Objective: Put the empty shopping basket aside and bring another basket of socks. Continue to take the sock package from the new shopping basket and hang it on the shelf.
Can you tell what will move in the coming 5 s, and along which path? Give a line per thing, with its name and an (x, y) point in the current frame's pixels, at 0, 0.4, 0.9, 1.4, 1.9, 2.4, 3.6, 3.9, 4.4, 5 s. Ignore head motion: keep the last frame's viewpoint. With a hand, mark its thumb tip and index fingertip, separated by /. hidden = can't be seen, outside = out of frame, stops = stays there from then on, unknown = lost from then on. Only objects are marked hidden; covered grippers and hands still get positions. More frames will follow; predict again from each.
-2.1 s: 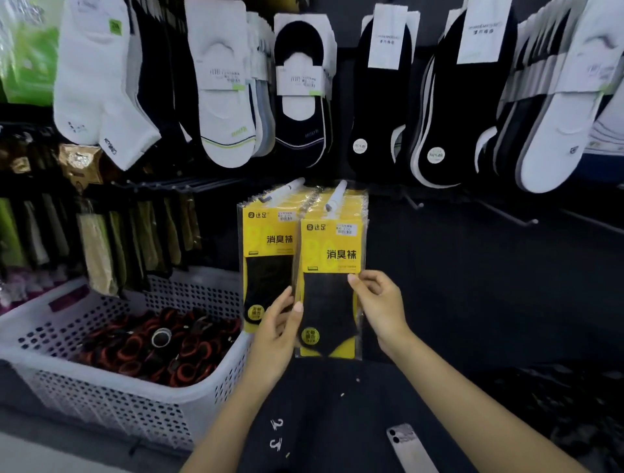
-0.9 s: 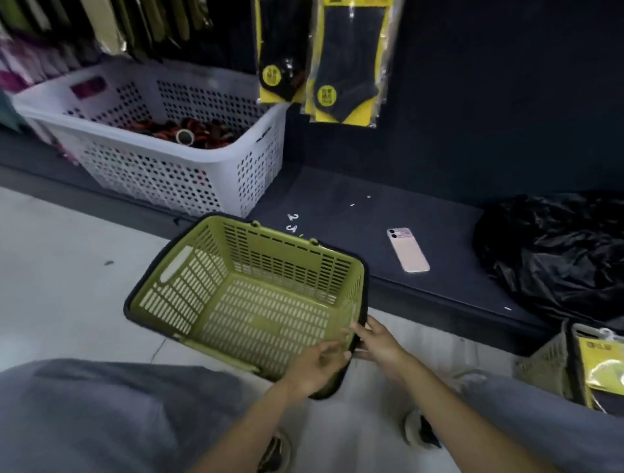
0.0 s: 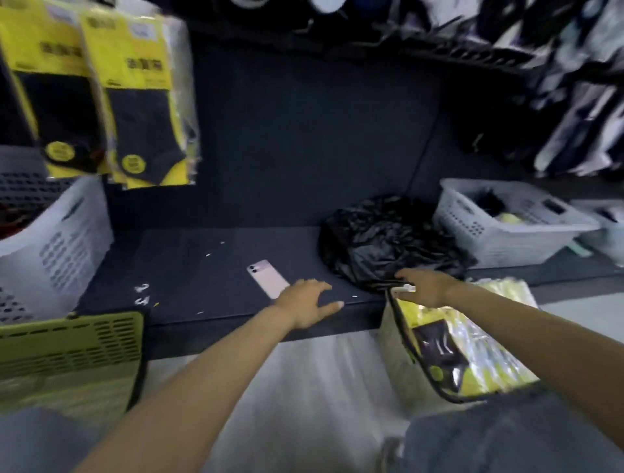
beige shopping basket of socks: (458, 346) (492, 335) (484, 337) (360, 372) (290, 386) stops
yellow pack of charcoal socks: (434, 341) (436, 339) (420, 338) (277, 373) (212, 400) (212, 333) (101, 70) (113, 74) (172, 113) (127, 106)
yellow pack of white socks with green logo: hidden hidden hidden hidden hidden hidden (228, 104) (232, 94) (228, 22) (228, 22)
yellow pack of plain white socks: hidden hidden hidden hidden hidden hidden hidden hidden (212, 91) (232, 115)
left hand: (342, 303)/(331, 286) (429, 356)/(405, 342) (406, 349)/(402, 357) (248, 381)/(245, 391) (180, 383)/(159, 397) (202, 302)/(193, 306) (78, 17)/(66, 4) (90, 25)/(80, 11) (151, 59)/(143, 44) (101, 44)/(88, 29)
right hand: (393, 293)/(396, 275) (458, 384)/(457, 349) (446, 375)/(439, 358) (320, 389)/(307, 362) (231, 374)/(254, 335) (218, 313)/(219, 298) (233, 58)/(227, 71) (238, 69)/(236, 80) (201, 45)/(183, 45) (243, 53)/(232, 55)

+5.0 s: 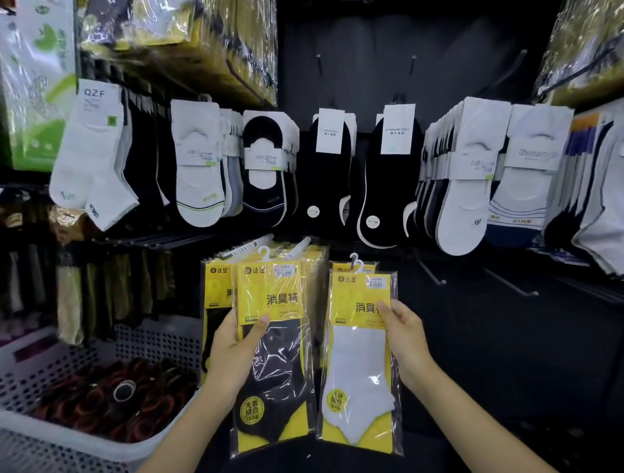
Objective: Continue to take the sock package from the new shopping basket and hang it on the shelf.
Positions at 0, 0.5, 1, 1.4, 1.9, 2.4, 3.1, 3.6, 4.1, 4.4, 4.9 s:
yellow pack of charcoal socks: (272, 356) (276, 354) (335, 368) (354, 353) (351, 328) (350, 309) stops
yellow pack of plain white socks: (361, 361) (351, 323) (366, 274) hidden hidden hidden hidden hidden hidden hidden hidden
left hand: (266, 315)/(262, 298) (273, 318)/(270, 302) (336, 338)/(333, 319) (337, 327)/(327, 302) (343, 318)/(322, 299) outside outside outside outside outside/(342, 470) (299, 391)/(305, 396)
right hand: (378, 302)/(367, 305) (375, 307)/(374, 312) (357, 320)/(348, 313) (374, 304)/(367, 303) (369, 305)/(367, 308) outside outside outside outside outside (368, 399)/(365, 388)

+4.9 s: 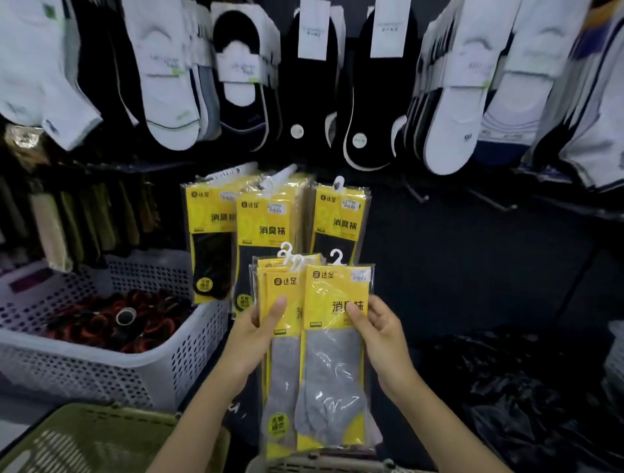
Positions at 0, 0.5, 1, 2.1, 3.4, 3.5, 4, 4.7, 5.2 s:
yellow pack of light gray socks: (334, 356) (342, 268) (339, 242) hidden hidden hidden hidden hidden hidden
yellow pack of light gray socks with round sticker: (281, 361) (251, 282) (258, 297) (350, 270) (340, 217) (340, 217) hidden hidden hidden
yellow pack of black socks with red logo: hidden hidden hidden (252, 291) (294, 308) (308, 308) (342, 270) (333, 245) (339, 198)
yellow pack of black socks with red logo: hidden hidden hidden hidden hidden (266, 309) (252, 296) (260, 298) (303, 313)
left hand: (282, 298)/(290, 305) (229, 220)/(225, 252) (239, 229)/(235, 243) (234, 227)/(248, 260) (276, 238)/(289, 247) (264, 237)/(283, 259) (227, 227)/(215, 266) (238, 232)/(227, 268) (294, 243)/(295, 250)
right hand: (348, 305)/(345, 296) (354, 223)/(348, 221) (364, 233)/(373, 238) (367, 225)/(362, 226) (320, 250)/(320, 255) (329, 250)/(329, 255) (365, 217)/(364, 216) (366, 235)/(373, 237) (328, 250)/(328, 253)

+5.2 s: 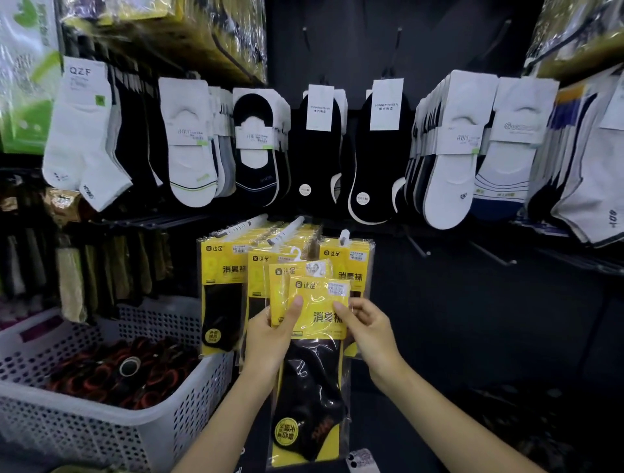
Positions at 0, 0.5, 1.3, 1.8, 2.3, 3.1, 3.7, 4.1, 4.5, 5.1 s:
yellow pack of black socks with red logo: (312, 371) (352, 340) (342, 302) (357, 267) hidden hidden hidden hidden hidden hidden
yellow pack of gray socks with SNRG logo: hidden (269, 335) (268, 337) (318, 351) (351, 324) (338, 296) stops
left hand: (302, 298)/(303, 304) (246, 280)/(244, 308) (250, 282)/(235, 318) (309, 294)/(317, 314) (326, 296)/(320, 280) (324, 371)/(310, 356) outside outside outside outside/(344, 450)
right hand: (335, 304)/(336, 306) (376, 287)/(376, 287) (363, 276)/(370, 279) (338, 302)/(335, 302) (366, 282)/(365, 283) (389, 367)/(391, 367) outside outside outside (375, 468)/(386, 445)

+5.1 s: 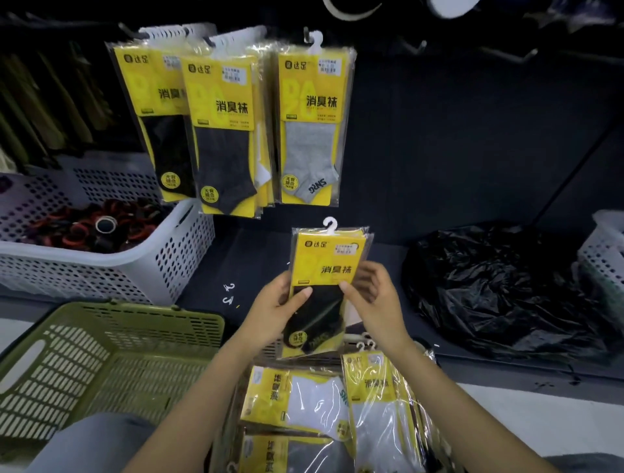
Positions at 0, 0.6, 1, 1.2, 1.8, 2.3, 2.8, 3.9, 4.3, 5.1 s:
yellow pack of black socks with yellow logo: (322, 293) (312, 229) (324, 154) (314, 145) (315, 127) (321, 53) hidden hidden hidden hidden
yellow pack of plain black socks: hidden (269, 232) (226, 174) (210, 164) (223, 163) (276, 166) (322, 156) (313, 120) stops
yellow pack of white socks with green logo: (380, 414) (380, 414) (380, 414) (380, 414) (380, 414) (380, 414) (380, 414) (380, 414) (383, 418) (354, 355)
left hand: (310, 289)/(313, 272) (280, 193)/(288, 194) (192, 123)/(212, 134) (166, 105)/(189, 136) (189, 107)/(206, 116) (257, 116)/(271, 111) (282, 117)/(277, 96) (323, 282)/(319, 275) (358, 376)/(345, 363) (333, 323)/(337, 313)
right hand: (341, 283)/(352, 266) (332, 193)/(331, 188) (350, 114)/(343, 113) (335, 104)/(328, 103) (340, 106)/(345, 110) (304, 108)/(301, 106) (341, 93)/(338, 99) (378, 300)/(383, 292) (392, 363)/(405, 349) (355, 318)/(358, 297)

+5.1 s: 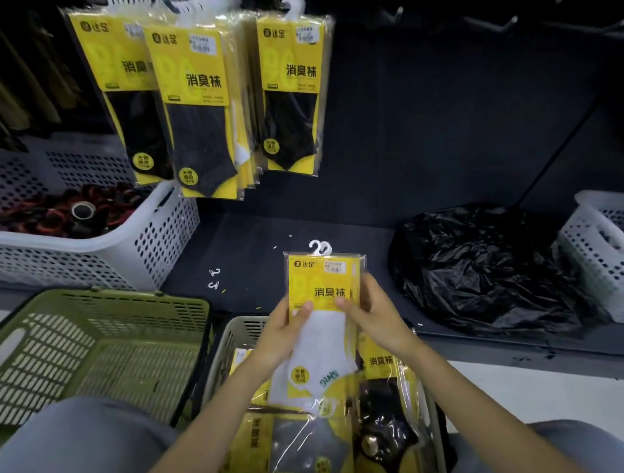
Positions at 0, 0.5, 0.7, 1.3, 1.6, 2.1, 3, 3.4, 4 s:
yellow pack of white socks with green logo: (322, 332) (313, 314) (305, 276) (276, 211) (292, 150) (286, 118) (282, 37) (282, 37) hidden
yellow pack of plain white socks: hidden hidden hidden (228, 224) (192, 169) (183, 138) (252, 166) (308, 137) (293, 110)
yellow pack of black socks with red logo: hidden hidden hidden hidden hidden hidden (199, 145) (192, 151) (187, 153)
left hand: (313, 303)/(318, 294) (303, 306)/(304, 285) (296, 259)/(297, 242) (230, 171)/(247, 171) (147, 98)/(178, 122) (125, 56)/(148, 55) (210, 87)/(219, 92) (146, 75)/(146, 122) (142, 74)/(146, 101)
right hand: (335, 298)/(339, 278) (323, 298)/(328, 274) (325, 249)/(342, 226) (303, 167)/(301, 159) (324, 95)/(315, 94) (307, 68)/(302, 73) (275, 110)/(274, 110) (333, 76)/(325, 81) (317, 88)/(324, 96)

